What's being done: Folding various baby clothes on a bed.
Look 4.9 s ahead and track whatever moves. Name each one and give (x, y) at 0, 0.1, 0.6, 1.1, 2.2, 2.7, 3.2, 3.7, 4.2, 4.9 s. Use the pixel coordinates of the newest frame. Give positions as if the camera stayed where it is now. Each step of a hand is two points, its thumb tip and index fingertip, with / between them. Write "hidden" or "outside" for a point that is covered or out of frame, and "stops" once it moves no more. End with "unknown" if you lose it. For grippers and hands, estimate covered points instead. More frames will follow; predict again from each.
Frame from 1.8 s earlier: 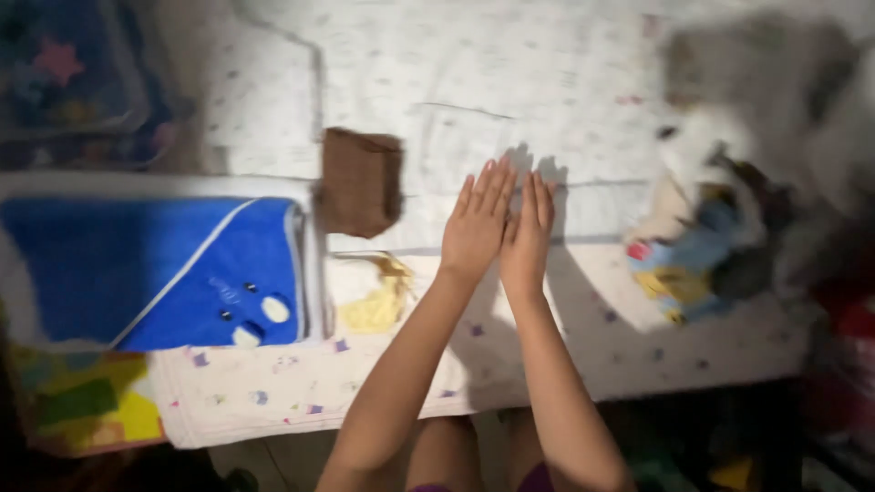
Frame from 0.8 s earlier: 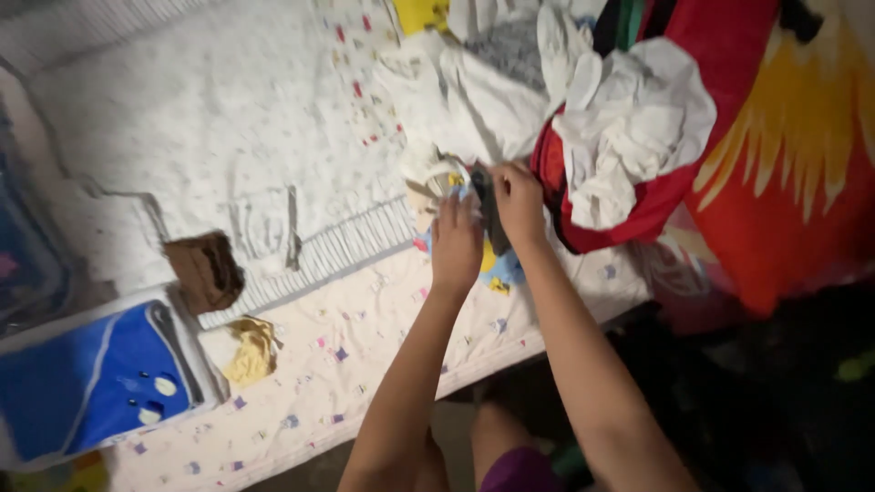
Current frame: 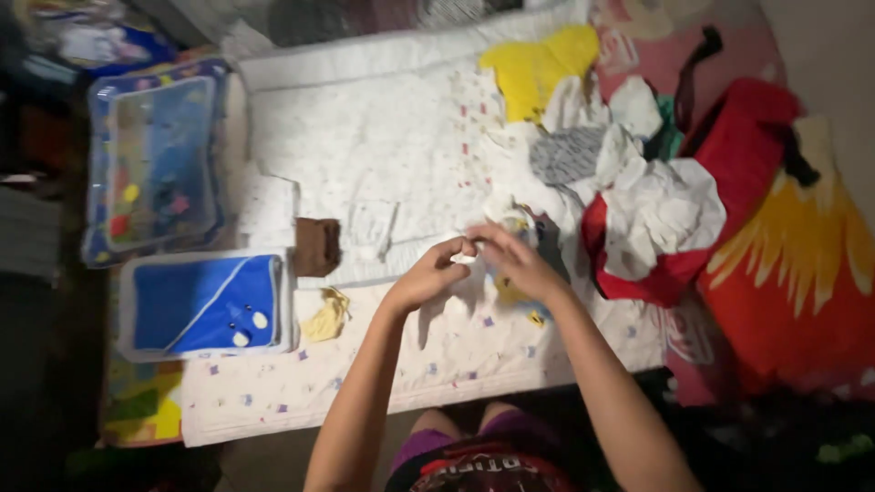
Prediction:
white baby T-shirt with cartoon print: (454, 284) (429, 292) (354, 257) (393, 294) (355, 235) (385, 318) (410, 305) (459, 268) (424, 295) (413, 348)
left hand: (465, 273)/(473, 258) (438, 270)/(439, 263) (295, 276)/(283, 274) (318, 277)/(330, 266) (260, 249)/(268, 209) (299, 269)/(299, 241) (423, 320)/(408, 286) (376, 306)/(375, 301) (331, 327)/(334, 329) (328, 345)/(341, 347)
right hand: (484, 251)/(471, 237) (450, 273)/(445, 247) (397, 268)/(400, 254) (446, 259)/(431, 242) (451, 221)/(413, 183) (442, 287)/(419, 263) (416, 289)/(402, 272) (516, 247)/(513, 236) (516, 254)/(515, 254) (477, 296)/(478, 287)

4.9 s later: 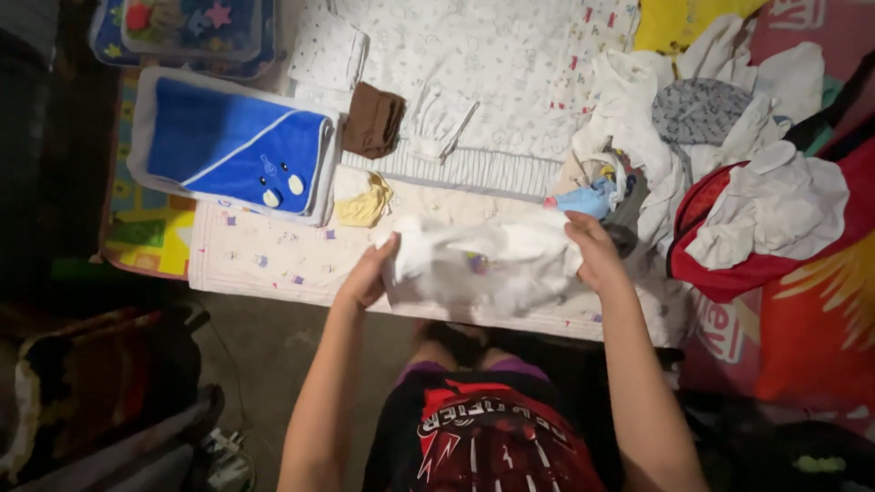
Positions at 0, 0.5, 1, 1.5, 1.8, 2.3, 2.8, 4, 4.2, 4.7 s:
white baby T-shirt with cartoon print: (481, 262) (487, 151) (477, 187) stops
left hand: (394, 236)/(401, 240) (400, 149)/(402, 162) (417, 228)/(403, 233) (414, 227)/(408, 236) (419, 225)/(410, 231) (412, 221)/(407, 221) (417, 218)/(410, 219) (419, 223)/(408, 214) stops
right hand: (566, 226)/(566, 216) (579, 150)/(585, 144) (537, 221)/(542, 217) (536, 228)/(545, 224) (539, 225)/(544, 222) (522, 196)/(530, 195) (524, 192)/(529, 192) (536, 227)/(540, 227) stops

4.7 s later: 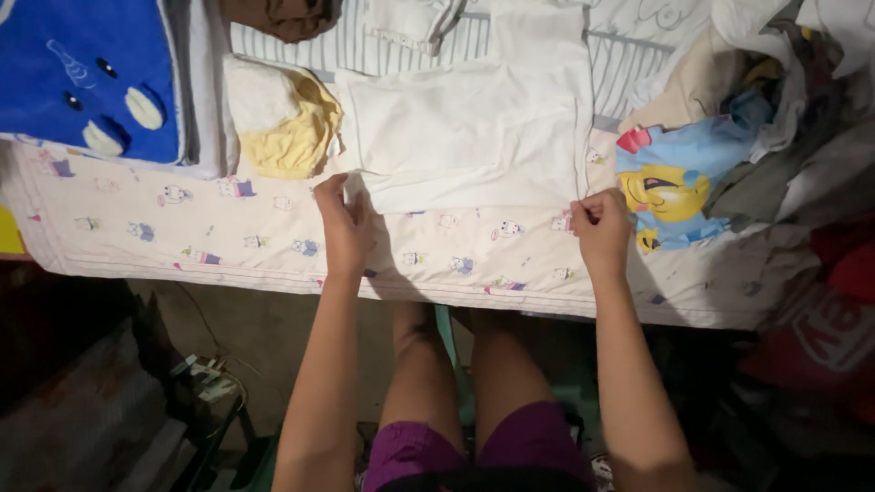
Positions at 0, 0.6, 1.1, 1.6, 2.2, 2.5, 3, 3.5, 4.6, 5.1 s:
white baby T-shirt with cartoon print: (470, 134) (476, 134) (466, 128) (463, 131) (464, 131) (466, 131) (461, 134) (468, 135) (458, 176) (462, 169)
left hand: (367, 198)/(346, 174) (423, 198)/(424, 169) (498, 146)/(497, 132) (493, 187)/(498, 178) (497, 191)/(506, 169) (518, 203)/(519, 158) (399, 144)/(389, 95) (358, 119)/(355, 95) (355, 168)/(346, 165) (355, 148)/(359, 144)
right hand: (573, 202)/(587, 208) (572, 170)/(591, 158) (557, 127)/(576, 103) (567, 188)/(574, 174) (554, 172)/(561, 153) (519, 196)/(539, 151) (546, 92)/(580, 45) (562, 51)/(578, 37) (565, 144)/(573, 146) (578, 132)/(590, 143)

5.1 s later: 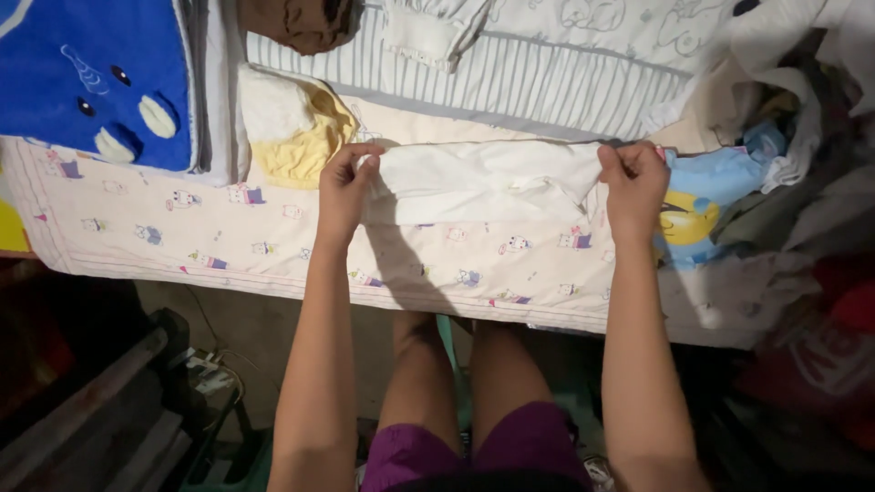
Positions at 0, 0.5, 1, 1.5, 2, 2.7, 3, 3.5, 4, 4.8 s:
white baby T-shirt with cartoon print: (481, 182) (482, 173) (472, 171) (483, 171) (487, 172) (482, 176) (482, 175) (485, 176) (479, 186) (515, 192)
left hand: (375, 158)/(379, 153) (372, 140)/(375, 131) (375, 156)/(374, 150) (440, 188)/(436, 162) (534, 182)/(535, 159) (513, 162)/(511, 154) (523, 183)/(520, 152) (504, 194)/(496, 148) (382, 184)/(359, 186) (467, 236)/(455, 184)
right hand: (600, 150)/(612, 162) (604, 117)/(612, 139) (552, 156)/(556, 137) (583, 194)/(593, 176) (572, 207)/(595, 203) (573, 150)/(587, 140) (575, 158)/(603, 137) (520, 201)/(554, 151) (405, 210)/(420, 158) (482, 197)/(488, 179)

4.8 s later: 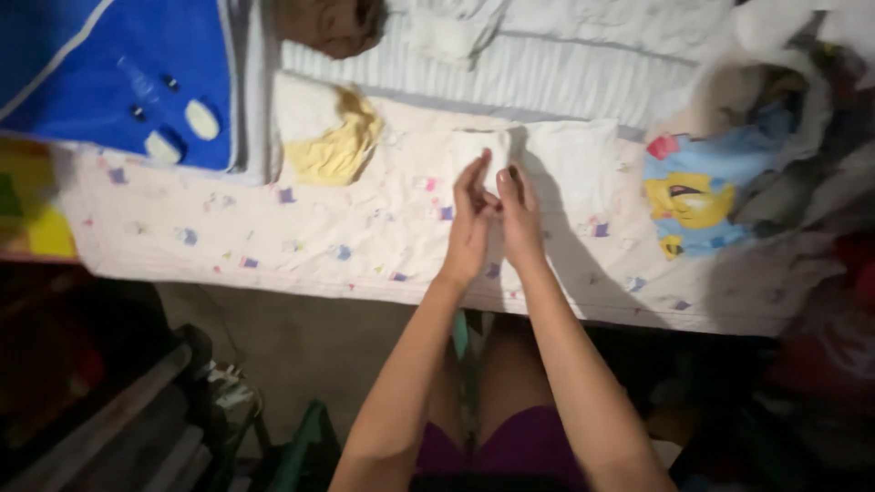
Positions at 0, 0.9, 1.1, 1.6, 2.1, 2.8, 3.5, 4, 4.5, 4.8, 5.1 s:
white baby T-shirt with cartoon print: (536, 167) (568, 146) (560, 150) (559, 153) (553, 160) (554, 162) (556, 162) (555, 161) (559, 155) (557, 157) (556, 150)
left hand: (490, 210)/(477, 160) (557, 172)/(548, 122) (558, 164)/(552, 117) (559, 178)/(532, 116) (513, 227)/(498, 186) (508, 210)/(502, 205) (523, 237)/(518, 192) (520, 244)/(513, 205) (559, 162)/(538, 110) (522, 157)/(490, 130) (507, 144)/(500, 147)
right hand: (503, 174)/(506, 159) (620, 146)/(650, 120) (559, 159)/(576, 112) (562, 152)/(581, 103) (533, 174)/(553, 127) (526, 181)/(525, 144) (526, 179)/(524, 145) (546, 178)/(545, 141) (556, 166)/(597, 121) (567, 167)/(603, 118) (615, 154)/(604, 136)

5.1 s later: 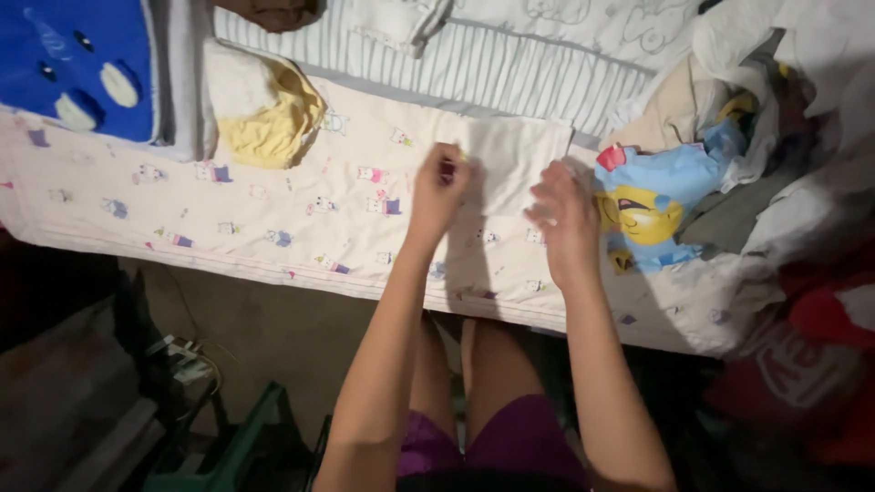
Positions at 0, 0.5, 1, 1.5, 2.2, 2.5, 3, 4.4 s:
white baby T-shirt with cartoon print: (514, 167) (432, 188) (352, 169) (331, 138) (329, 156) stops
left hand: (461, 160)/(455, 161) (421, 284)/(437, 263) (293, 182)/(295, 166) (282, 195)/(264, 150) (364, 213)/(360, 163) (501, 236)/(524, 186) (732, 229)/(804, 186) outside
right hand: (563, 180)/(559, 159) (467, 183)/(466, 179) (364, 176)/(358, 161) (346, 152)/(377, 113) (381, 199)/(408, 158) (507, 241)/(554, 208) (819, 236)/outside unknown

